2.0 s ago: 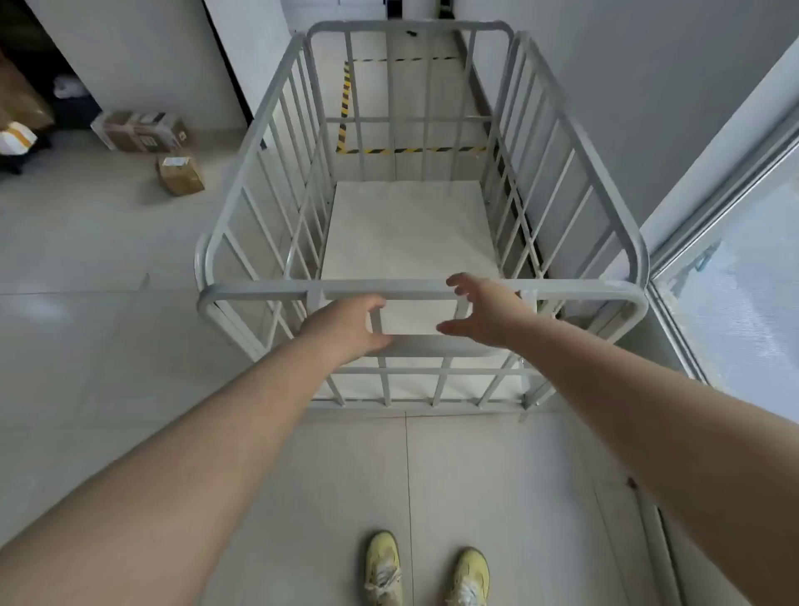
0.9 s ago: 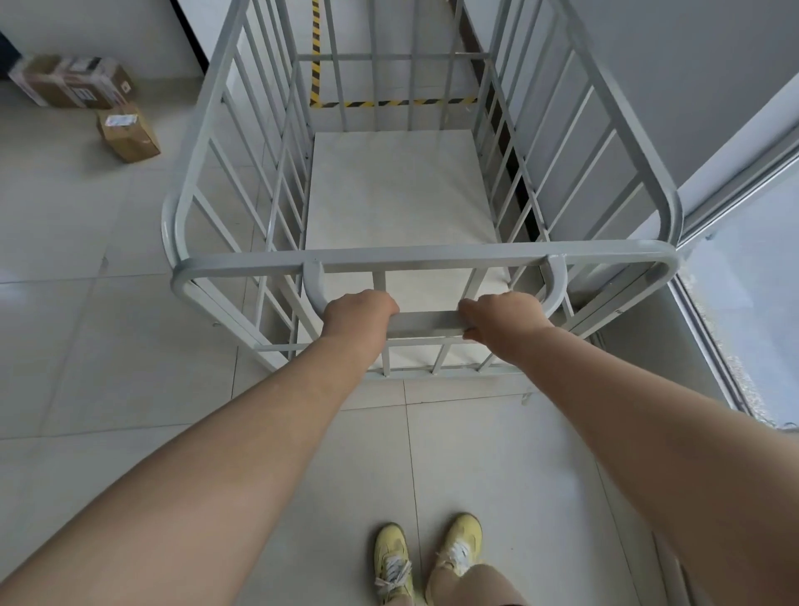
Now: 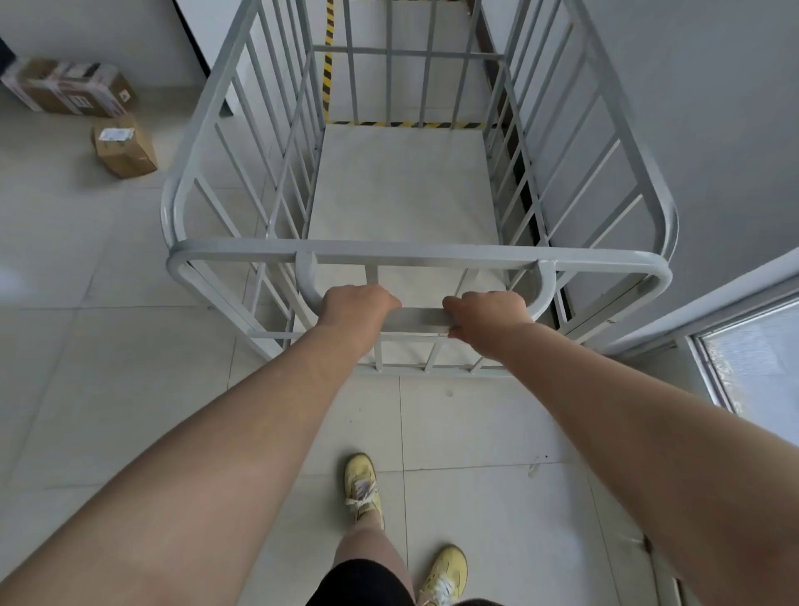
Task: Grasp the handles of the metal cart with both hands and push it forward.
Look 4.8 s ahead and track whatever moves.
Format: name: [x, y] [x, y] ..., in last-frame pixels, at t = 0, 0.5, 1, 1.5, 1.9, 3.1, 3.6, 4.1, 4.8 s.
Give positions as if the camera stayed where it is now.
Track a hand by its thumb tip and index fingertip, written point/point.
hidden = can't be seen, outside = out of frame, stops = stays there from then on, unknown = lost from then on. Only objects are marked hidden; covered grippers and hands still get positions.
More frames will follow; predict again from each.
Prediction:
gray metal cage cart: [404, 197] [386, 103] [400, 32] outside outside outside outside outside outside
left hand: [363, 309]/[389, 299] [362, 203]/[377, 201] [360, 121]/[373, 128] [363, 64]/[368, 69] [363, 21]/[368, 26] outside outside outside outside
right hand: [447, 319]/[454, 305] [434, 211]/[440, 206] [427, 131]/[434, 128] [424, 71]/[430, 73] [415, 29]/[424, 29] outside outside outside outside

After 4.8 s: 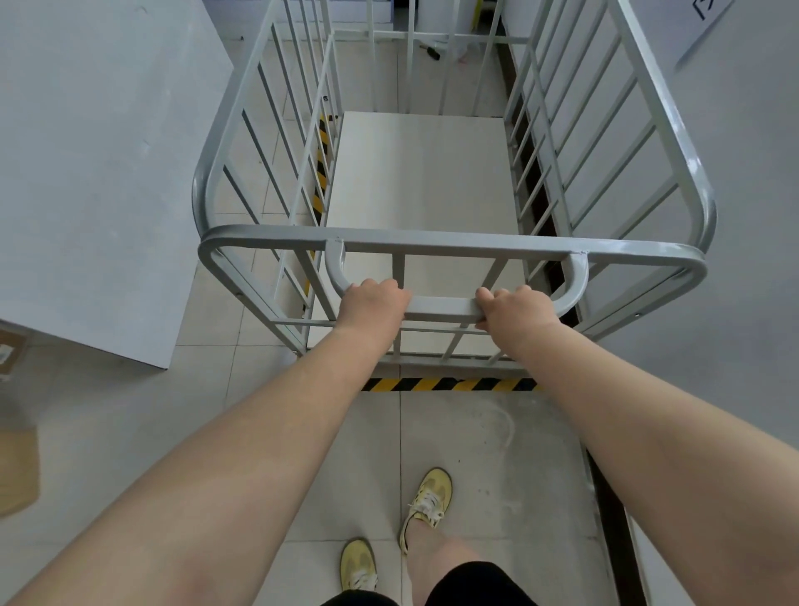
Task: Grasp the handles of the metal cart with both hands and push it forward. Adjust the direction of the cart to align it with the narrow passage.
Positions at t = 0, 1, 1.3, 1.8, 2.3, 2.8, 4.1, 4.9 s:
gray metal cage cart: [423, 185] [423, 191] [369, 181] [281, 167] [276, 139] [262, 140] [282, 135] [288, 134]
left hand: [391, 303]/[394, 297] [433, 323]/[438, 284] [299, 281]/[290, 242] [170, 243]/[169, 206] [200, 191]/[210, 153] [210, 184]/[245, 163] [217, 168]/[266, 165] [235, 167]/[272, 175]
right hand: [487, 314]/[481, 285] [489, 321]/[525, 302] [342, 270]/[351, 230] [219, 248]/[252, 212] [221, 196]/[239, 201] [229, 213]/[233, 212] [250, 212]/[270, 210] [258, 216]/[264, 219]

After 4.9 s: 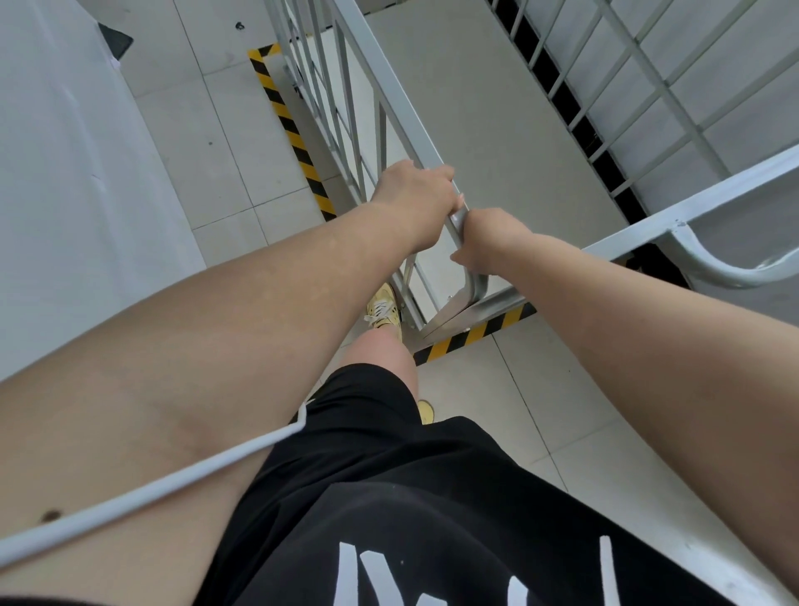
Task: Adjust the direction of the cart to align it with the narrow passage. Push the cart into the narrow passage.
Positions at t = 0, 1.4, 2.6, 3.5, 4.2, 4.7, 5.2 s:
gray metal cage cart: [487, 125] [502, 124] [490, 120] [509, 110] [667, 97] [747, 52] [771, 49]
left hand: [426, 197]/[462, 187] [435, 187]/[467, 181] [404, 190]/[448, 169] [487, 198]/[484, 182] [733, 205]/[725, 170] outside/[779, 151] [794, 160]/[772, 150]
right hand: [463, 246]/[467, 246] [463, 242]/[480, 232] [448, 240]/[451, 235] [506, 198]/[511, 174] outside/[781, 140] outside outside

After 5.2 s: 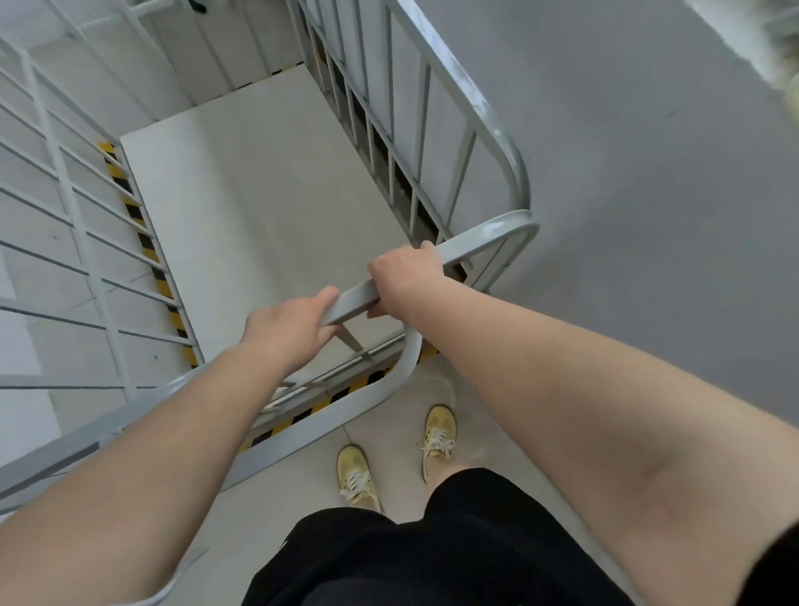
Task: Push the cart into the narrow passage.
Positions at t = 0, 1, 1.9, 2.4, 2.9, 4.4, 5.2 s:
gray metal cage cart: [268, 212] [334, 187] [339, 190] [324, 185] [320, 180] [317, 160] [320, 173]
left hand: [340, 312]/[331, 298] [427, 275]/[423, 245] [392, 306]/[390, 295] [381, 305]/[377, 299] [373, 307]/[370, 300] [375, 309]/[366, 297] [385, 307]/[378, 283]
right hand: [367, 305]/[380, 285] [428, 241]/[424, 229] [398, 310]/[398, 297] [382, 320]/[406, 303] [382, 316]/[401, 299] [402, 294]/[397, 291] [399, 289]/[384, 288]

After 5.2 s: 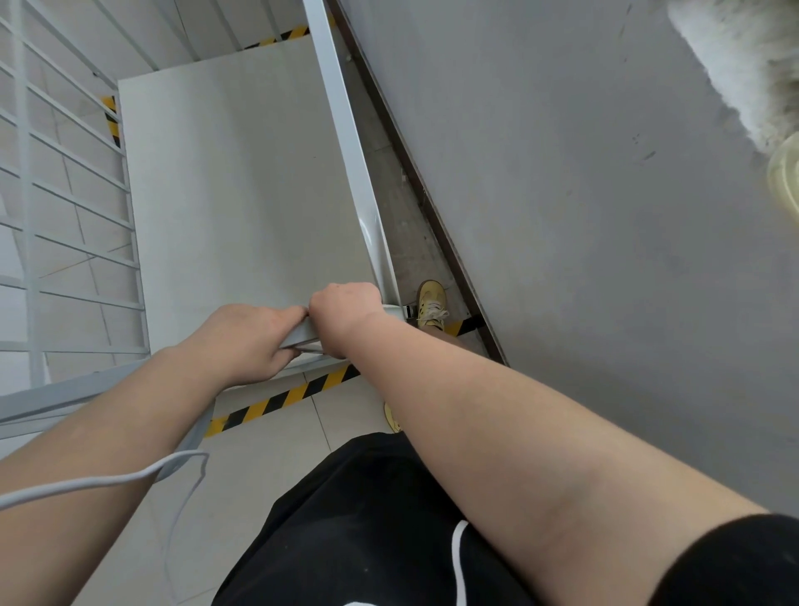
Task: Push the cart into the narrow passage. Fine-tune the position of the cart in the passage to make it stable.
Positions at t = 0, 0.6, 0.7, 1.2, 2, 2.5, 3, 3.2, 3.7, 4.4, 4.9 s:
gray metal cage cart: [243, 187] [241, 178] [240, 176] [238, 176] [204, 195] [166, 199] [157, 195] [158, 189] [65, 207] [8, 242] [15, 243]
left hand: [309, 336]/[311, 307] [308, 325]/[310, 301] [310, 325]/[309, 300] [311, 323]/[310, 301] [313, 317]/[309, 295] [233, 333]/[215, 337] [248, 323]/[222, 335] [253, 321]/[221, 335] [71, 364]/[71, 327] [24, 396]/[22, 383] [25, 390]/[22, 379]
right hand: [327, 318]/[316, 313] [334, 310]/[321, 306] [334, 308]/[320, 303] [335, 306]/[322, 302] [347, 296]/[342, 305] [350, 303]/[347, 309] [363, 299]/[361, 299] [365, 298]/[364, 297] [157, 354]/[184, 292] [137, 370]/[147, 359] [145, 362]/[155, 350]

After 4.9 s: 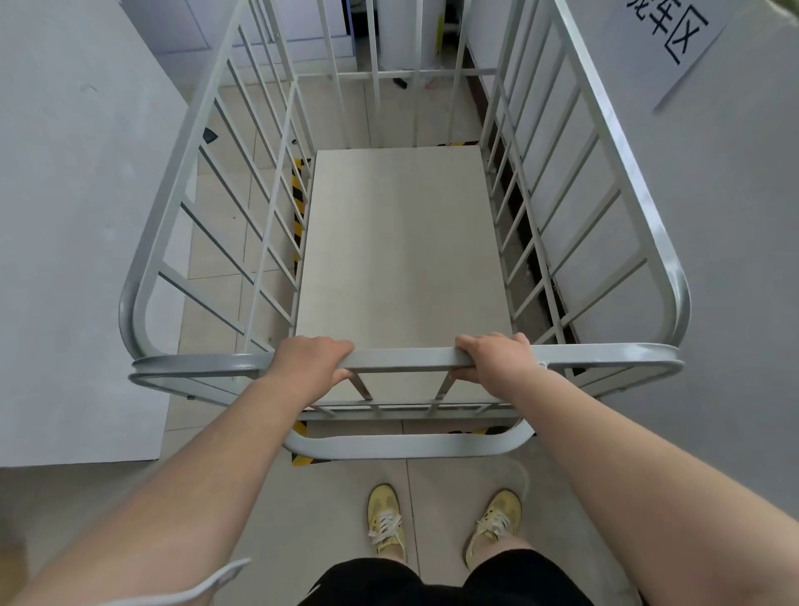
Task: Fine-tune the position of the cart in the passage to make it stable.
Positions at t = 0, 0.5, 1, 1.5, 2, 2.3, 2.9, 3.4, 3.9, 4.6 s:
gray metal cage cart: [402, 250] [399, 247] [397, 235] [411, 236] [429, 239] [437, 237] [446, 246] [449, 247] [452, 262] [434, 300]
left hand: [355, 361]/[344, 351] [355, 360]/[345, 349] [323, 370]/[310, 357] [342, 378]/[327, 364] [385, 375]/[367, 361] [394, 373]/[374, 360] [445, 371]/[437, 335] [435, 364]/[427, 351] [467, 439]/[450, 383] [453, 470]/[449, 416]
right hand: [448, 365]/[465, 356] [449, 362]/[464, 356] [484, 364]/[480, 355] [510, 369]/[502, 360] [547, 360]/[540, 350] [555, 348]/[545, 343] [503, 368]/[490, 331] [507, 360]/[504, 347] [514, 423]/[503, 365] [525, 466]/[515, 411]

